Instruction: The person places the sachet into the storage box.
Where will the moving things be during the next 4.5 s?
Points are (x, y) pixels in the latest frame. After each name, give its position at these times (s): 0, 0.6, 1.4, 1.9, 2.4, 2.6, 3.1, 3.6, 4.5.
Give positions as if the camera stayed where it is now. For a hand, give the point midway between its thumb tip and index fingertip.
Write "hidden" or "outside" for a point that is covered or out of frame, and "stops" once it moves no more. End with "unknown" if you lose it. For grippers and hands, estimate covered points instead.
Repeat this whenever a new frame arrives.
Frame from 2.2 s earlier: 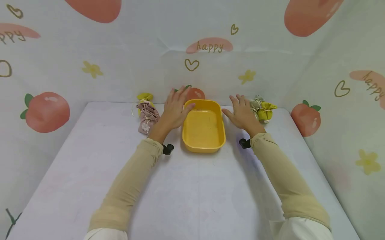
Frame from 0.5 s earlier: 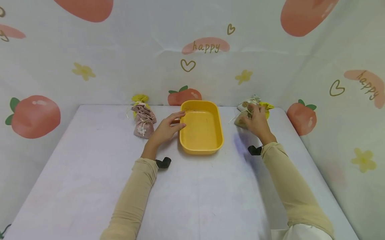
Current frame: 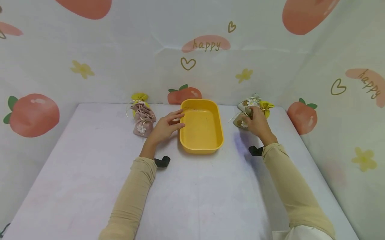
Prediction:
olive-brown drawstring sachet: (242, 120) (242, 119) (229, 102) (213, 99) (207, 107) (205, 109) stops
right hand: (246, 112) (249, 112) (234, 94) (215, 90) (207, 99) (206, 101) (205, 104) (208, 100) (244, 97)

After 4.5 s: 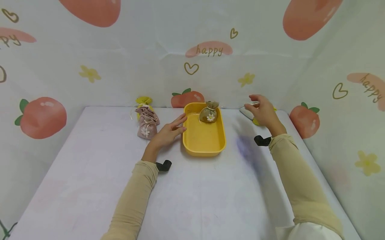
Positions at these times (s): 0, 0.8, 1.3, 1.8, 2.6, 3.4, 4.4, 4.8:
yellow drawstring sachet: (257, 120) (262, 116) (261, 118) (260, 119) (248, 111) (221, 110) (209, 124) (209, 123)
right hand: (246, 101) (264, 108) (265, 114) (264, 115) (252, 104) (222, 101) (208, 117) (209, 115)

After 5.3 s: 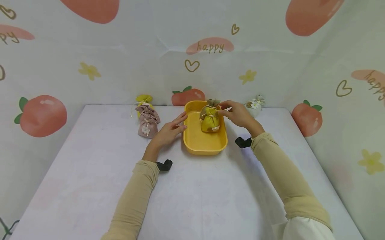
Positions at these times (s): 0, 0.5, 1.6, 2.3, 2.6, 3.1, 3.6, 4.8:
pale gray drawstring sachet: (254, 107) (254, 107) (250, 107) (246, 110) (244, 112) (242, 111) (237, 106) (214, 130)
right hand: (218, 109) (240, 106) (251, 105) (248, 107) (248, 107) (249, 104) (242, 98) (218, 122)

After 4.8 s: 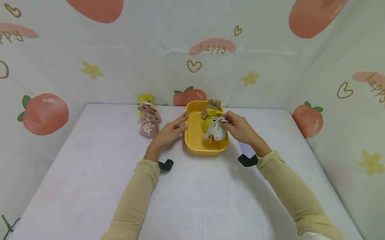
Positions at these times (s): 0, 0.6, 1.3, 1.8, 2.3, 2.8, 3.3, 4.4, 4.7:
pink drawstring sachet: (149, 127) (149, 127) (149, 127) (149, 127) (149, 127) (152, 129) (152, 130) (178, 96) (189, 92)
left hand: (186, 121) (187, 121) (187, 122) (182, 113) (146, 102) (146, 118) (147, 126) (173, 85) (184, 82)
right hand: (219, 123) (215, 129) (218, 129) (222, 133) stops

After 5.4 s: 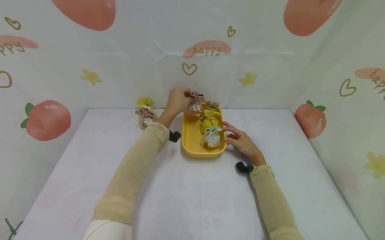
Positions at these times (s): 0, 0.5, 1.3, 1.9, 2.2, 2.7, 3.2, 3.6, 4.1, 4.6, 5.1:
pink drawstring sachet: (194, 105) (195, 107) (195, 116) stops
pink drawstring sachet: (147, 119) (147, 119) (147, 119) (147, 119) (147, 119) (147, 119) (148, 121) (148, 121) (150, 113) (159, 105) (175, 105)
left hand: (193, 96) (193, 98) (192, 107) (183, 97) (167, 94) (145, 101) (144, 110) (144, 115) (145, 103) (155, 95) (172, 93)

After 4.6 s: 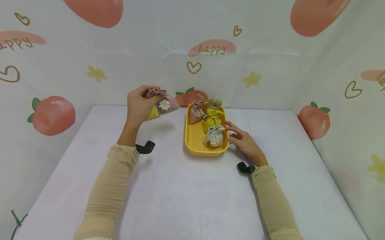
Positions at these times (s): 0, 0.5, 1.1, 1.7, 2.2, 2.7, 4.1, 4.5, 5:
pink drawstring sachet: (165, 103) (181, 103) (197, 115) (199, 118) (197, 123) stops
left hand: (159, 92) (176, 91) (196, 106) (201, 109) (197, 116) (197, 115) (142, 101) (144, 103) (149, 104)

